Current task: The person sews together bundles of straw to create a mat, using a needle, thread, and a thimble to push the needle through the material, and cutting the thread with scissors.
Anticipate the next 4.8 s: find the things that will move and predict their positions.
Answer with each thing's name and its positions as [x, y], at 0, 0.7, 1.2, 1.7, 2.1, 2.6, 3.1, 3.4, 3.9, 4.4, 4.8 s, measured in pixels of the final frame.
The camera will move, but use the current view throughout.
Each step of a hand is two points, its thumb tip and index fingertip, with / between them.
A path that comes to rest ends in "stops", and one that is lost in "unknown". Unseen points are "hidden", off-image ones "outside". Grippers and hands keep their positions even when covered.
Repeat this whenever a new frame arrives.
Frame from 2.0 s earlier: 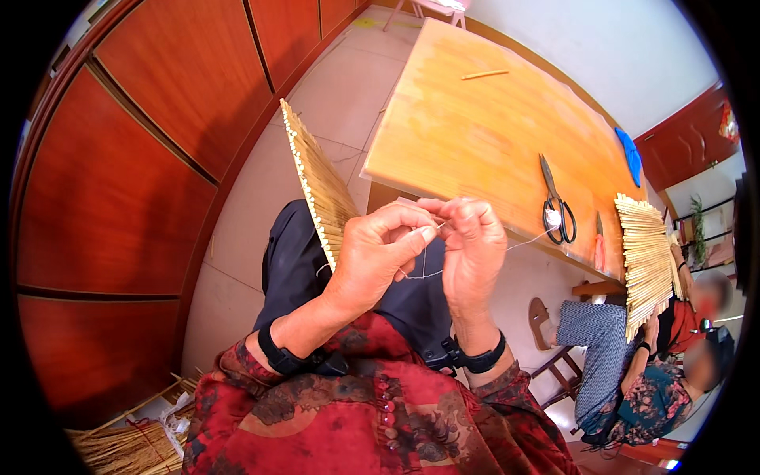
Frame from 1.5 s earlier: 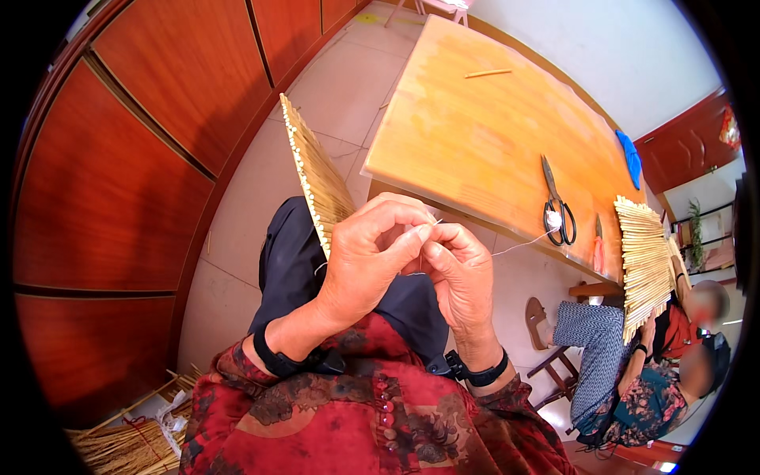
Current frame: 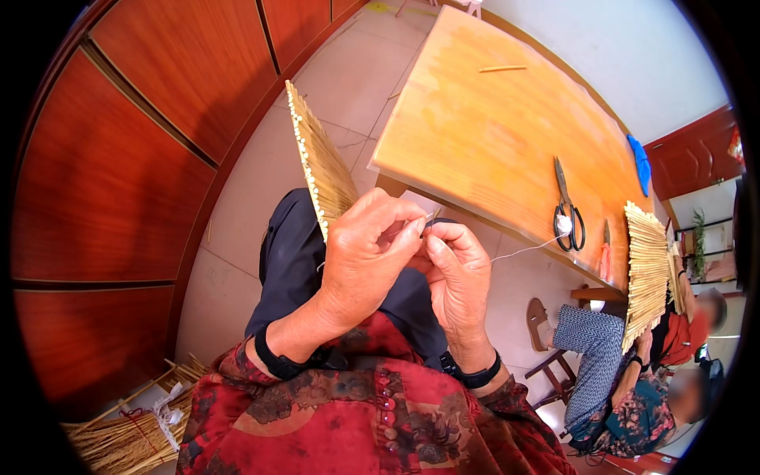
metal sewing needle: hidden [424, 222] [425, 221] [423, 221] [424, 220] [424, 220] [422, 221] [420, 220] [417, 226] [417, 242] [417, 256]
white thread: [505, 256] [501, 257] [502, 256] [502, 254] [501, 254] [501, 255] [501, 255] [500, 255] [500, 255] [496, 256] [440, 271]

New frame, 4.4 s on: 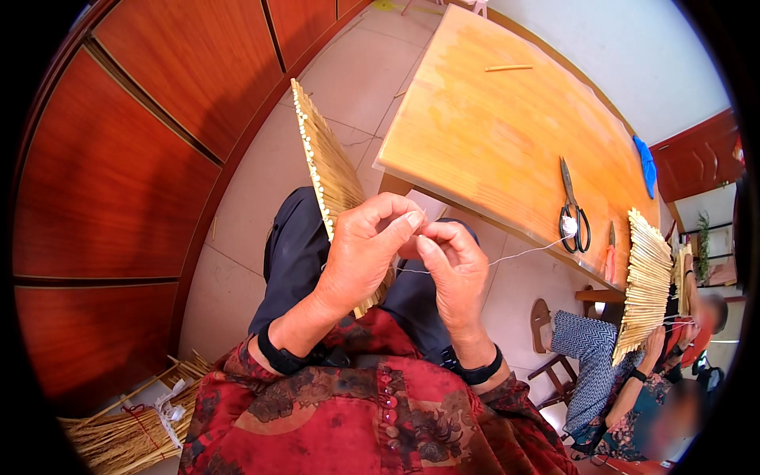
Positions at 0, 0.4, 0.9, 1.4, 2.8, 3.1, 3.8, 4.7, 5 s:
metal sewing needle: [422, 244] [422, 257] [434, 224] [437, 221] [438, 223] [441, 223] hidden hidden hidden
white thread: [501, 259] [444, 273] [437, 273] [438, 274] [438, 270] [437, 270] [436, 262] [440, 241] [435, 260]
straw mat: [331, 180] [331, 180] [331, 180] [331, 180] [331, 180] [331, 180] [331, 180] [341, 208] [338, 202]
left hand: [417, 213]/[419, 219] [421, 223]/[425, 230] [424, 230]/[428, 232] [426, 234]/[427, 234] [423, 240]/[419, 236] [425, 239]/[423, 236] [354, 213]/[354, 218] [310, 218]/[303, 220] [292, 226]/[288, 225]
right hand: [425, 241]/[423, 229] [438, 226]/[434, 216] [437, 227]/[440, 224] [448, 224]/[449, 220] [454, 223]/[451, 216] [457, 221]/[452, 218] [482, 220]/[476, 215] [532, 290]/[529, 286] [448, 244]/[448, 241]

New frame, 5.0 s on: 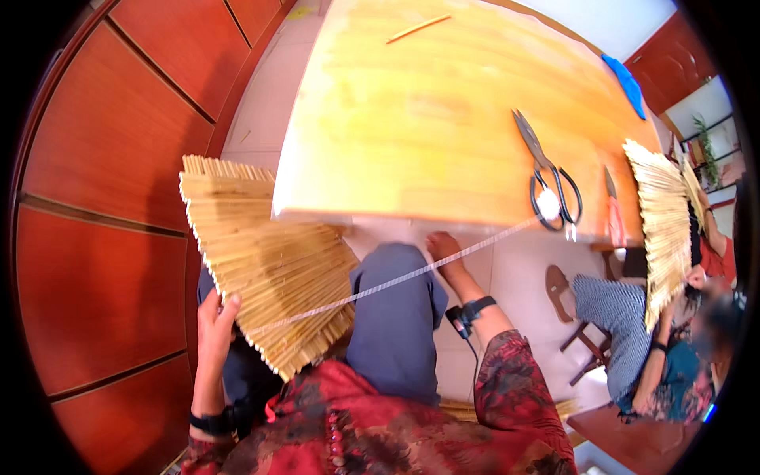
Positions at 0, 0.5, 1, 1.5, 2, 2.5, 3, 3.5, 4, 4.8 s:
metal sewing needle: hidden hidden hidden [440, 316] [266, 376] [252, 342] [241, 345] [283, 262] hidden hidden
white thread: [398, 280] [410, 348] [402, 313] [372, 309] [251, 429] [244, 361] [329, 376] [264, 335] [176, 443] [163, 467]
straw mat: [266, 261] [240, 247] [246, 253] [231, 270] stops
left hand: [235, 299]/[237, 294] [235, 318]/[229, 310] [238, 327]/[233, 315] [216, 335]/[217, 306] [214, 411]/[208, 356] [213, 365]/[202, 313] [238, 361]/[239, 335] [234, 347]/[234, 342] outside unknown
right hand: [425, 243]/[426, 239] [405, 221]/[407, 221] [411, 229]/[411, 228] [440, 325]/[442, 322] [286, 400]/[271, 378] [266, 360]/[264, 357] [249, 346]/[242, 344] [293, 288]/[290, 286] outside outside

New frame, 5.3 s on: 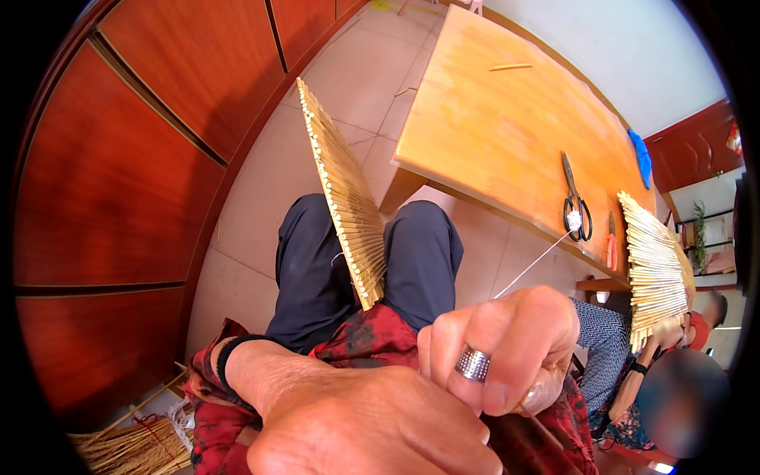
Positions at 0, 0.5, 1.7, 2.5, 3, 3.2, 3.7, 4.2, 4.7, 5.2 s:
metal sewing needle: [541, 427] [440, 218] [419, 249] [430, 241] [439, 245] [438, 243] [431, 239] [423, 221] [402, 211] [397, 210]
white thread: [526, 270] [554, 208] [527, 232] [525, 241] [530, 237] [531, 238] [529, 241] [532, 238] [500, 236] [492, 235]
left hand: outside [444, 332]/[427, 346] [406, 218]/[415, 212] [415, 214]/[423, 210] [421, 215]/[430, 209] [421, 212]/[427, 211] [409, 204]/[422, 204] [395, 200]/[401, 196] [382, 218]/[383, 212] [378, 214]/[381, 209]
right hand: [512, 413]/[498, 398] [454, 231]/[438, 236] [425, 222]/[408, 197] [460, 206]/[437, 173] [437, 206]/[439, 202] [451, 195]/[453, 197] [425, 220]/[442, 208] [441, 215]/[452, 206] [402, 240]/[399, 225] [399, 238]/[395, 225]

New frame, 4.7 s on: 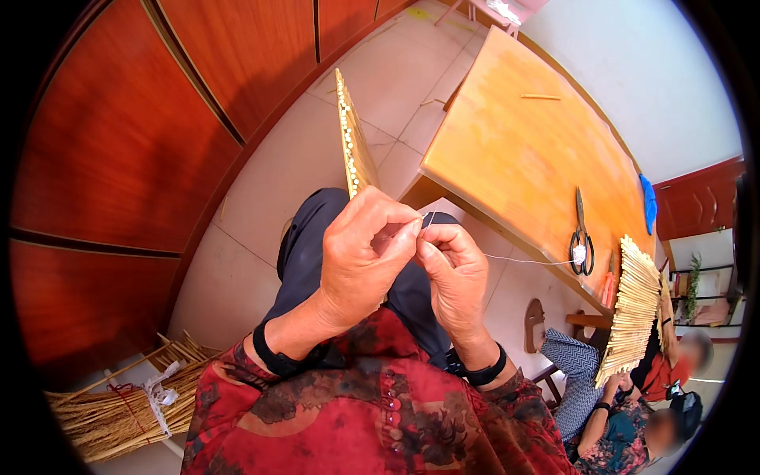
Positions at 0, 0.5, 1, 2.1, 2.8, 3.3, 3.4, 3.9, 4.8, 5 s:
metal sewing needle: [429, 222] [423, 220] [421, 218] [413, 217] [415, 217] [411, 217] [411, 217] [409, 217] [421, 247] [424, 256]
white thread: [517, 260] [509, 257] [511, 256] [507, 255] [507, 256] [504, 257] [504, 257] [503, 256] [440, 294] [525, 253]
left hand: [410, 225]/[414, 220] [406, 221]/[411, 217] [407, 216]/[409, 215] [402, 213]/[405, 210] [397, 215]/[400, 213] [397, 215]/[400, 216] [397, 215]/[400, 216] [397, 217]/[399, 215] [447, 420]/[460, 426] [430, 231]/[436, 233]
right hand: [424, 249]/[424, 234] [421, 246]/[418, 234] [419, 244]/[418, 231] [411, 243]/[409, 232] [415, 239]/[408, 230] [414, 240]/[406, 231] [414, 240]/[406, 231] [412, 242]/[405, 233] [460, 278]/[462, 267] [449, 244]/[443, 234]

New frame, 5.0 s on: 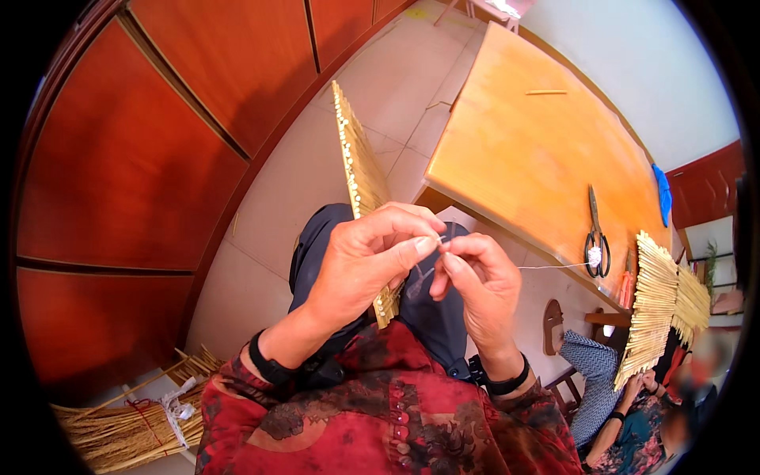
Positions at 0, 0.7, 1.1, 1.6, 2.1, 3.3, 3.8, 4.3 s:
metal sewing needle: [422, 277] [427, 284] [436, 281] [432, 273] hidden [440, 231] stops
white thread: [530, 267] [541, 271] [544, 272] [465, 254] [534, 272] [530, 268] stops
left hand: [427, 251]/[434, 251] [435, 250]/[443, 249] [442, 248]/[451, 246] [440, 243]/[446, 240] [436, 239]/[442, 234] [425, 231]/[427, 229] stops
right hand: [451, 260]/[445, 250] [447, 256]/[436, 236] [451, 245]/[452, 241] [493, 226]/[486, 227] [442, 255]/[436, 246] [443, 250]/[440, 244] [437, 247]/[434, 242] [436, 248]/[435, 243]

